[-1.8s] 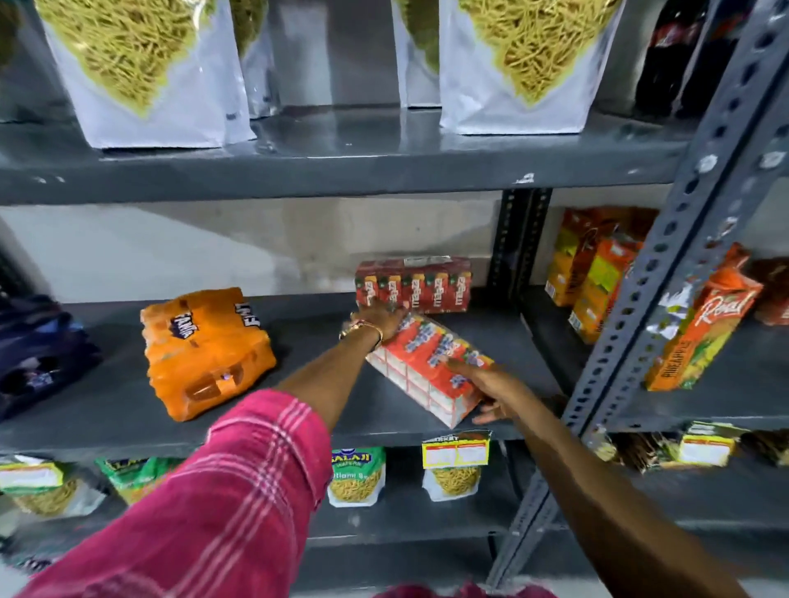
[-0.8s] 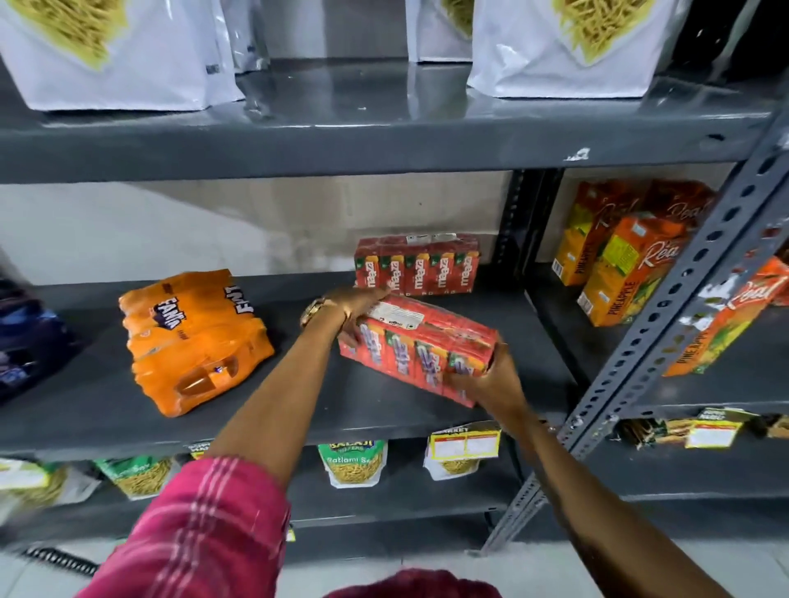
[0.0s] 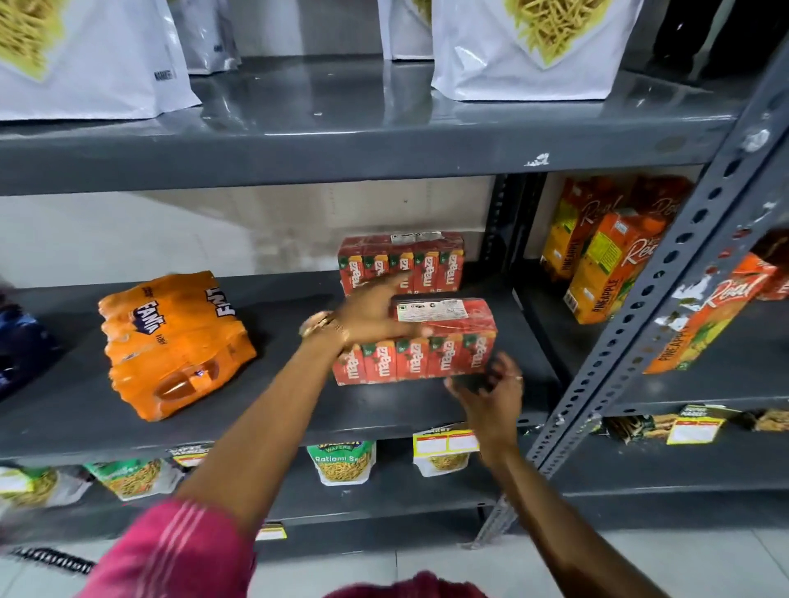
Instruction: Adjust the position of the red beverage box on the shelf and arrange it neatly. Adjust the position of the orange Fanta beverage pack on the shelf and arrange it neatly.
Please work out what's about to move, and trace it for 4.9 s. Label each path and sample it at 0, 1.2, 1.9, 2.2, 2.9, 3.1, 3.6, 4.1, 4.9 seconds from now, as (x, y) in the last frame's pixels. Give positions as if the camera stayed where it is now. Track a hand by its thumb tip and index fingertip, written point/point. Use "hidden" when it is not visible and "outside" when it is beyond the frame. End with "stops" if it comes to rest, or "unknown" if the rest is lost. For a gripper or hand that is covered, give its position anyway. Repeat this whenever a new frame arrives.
red Maaza juice carton multipack: (417, 342) (419, 381) (430, 380) stops
orange Fanta bottle multipack: (175, 343) (175, 343) (183, 343) (193, 343) (160, 330) (159, 328) (155, 341) (178, 360) (147, 379)
left hand: (437, 334)/(415, 271) (362, 433)/(332, 409) (134, 289)/(121, 281) (164, 292)/(147, 293) (100, 332)/(109, 324) (98, 307)/(147, 307) (55, 377)/(77, 363) (117, 442)/(88, 395) outside
right hand: (443, 383)/(480, 356) (479, 425)/(493, 397) (167, 365)/(208, 376) (130, 337)/(226, 356) (196, 313)/(194, 316) (142, 358)/(174, 352) (155, 364)/(234, 319) (208, 427)/(244, 385) (22, 502)/(53, 452)

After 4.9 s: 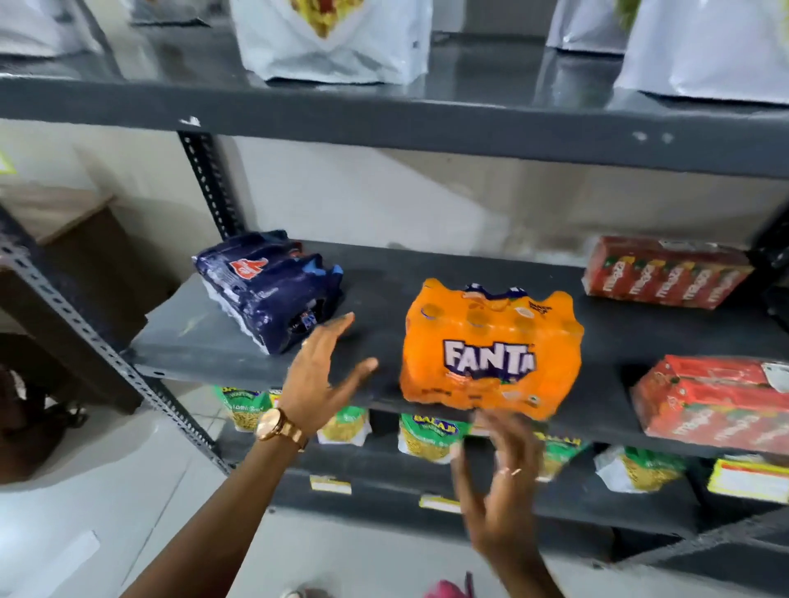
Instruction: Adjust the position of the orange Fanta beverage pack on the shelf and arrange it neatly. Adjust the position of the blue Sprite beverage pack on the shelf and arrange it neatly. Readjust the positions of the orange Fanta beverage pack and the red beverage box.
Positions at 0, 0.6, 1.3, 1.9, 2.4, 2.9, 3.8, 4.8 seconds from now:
blue Thums Up bottle multipack: (268, 290) (284, 285) (295, 283) (310, 295) (308, 321) (310, 331) (298, 326) (211, 325)
left hand: (375, 361)/(351, 319) (247, 224)/(235, 249) (226, 245)/(260, 258) (231, 326)/(218, 300) (217, 363)/(201, 329) (211, 373)/(193, 333) (198, 372)/(178, 336) (429, 404)/(405, 394)
right hand: (456, 449)/(474, 409) (267, 281)/(289, 290) (296, 296)/(288, 293) (275, 328)/(319, 332) (280, 392)/(319, 355) (296, 392)/(330, 365) (284, 387)/(316, 358) (512, 417)/(536, 401)

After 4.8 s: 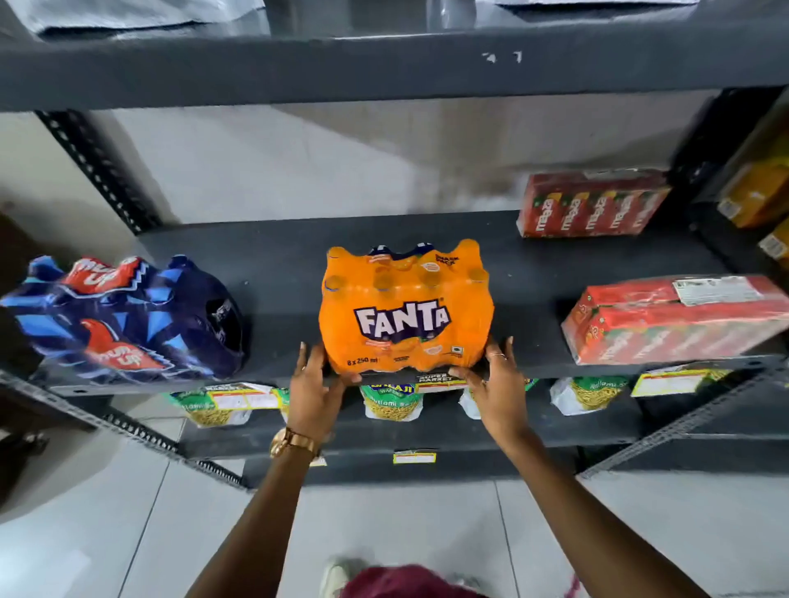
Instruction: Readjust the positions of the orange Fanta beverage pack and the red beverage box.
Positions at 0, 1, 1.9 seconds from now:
red Maaza juice carton multipack: (676, 319) (676, 319) (637, 326)
left hand: (360, 371)/(339, 365) (588, 435)/(557, 374) (600, 368)/(576, 349)
right hand: (447, 368)/(473, 349) (698, 359)/(751, 352) (710, 363)/(711, 338)

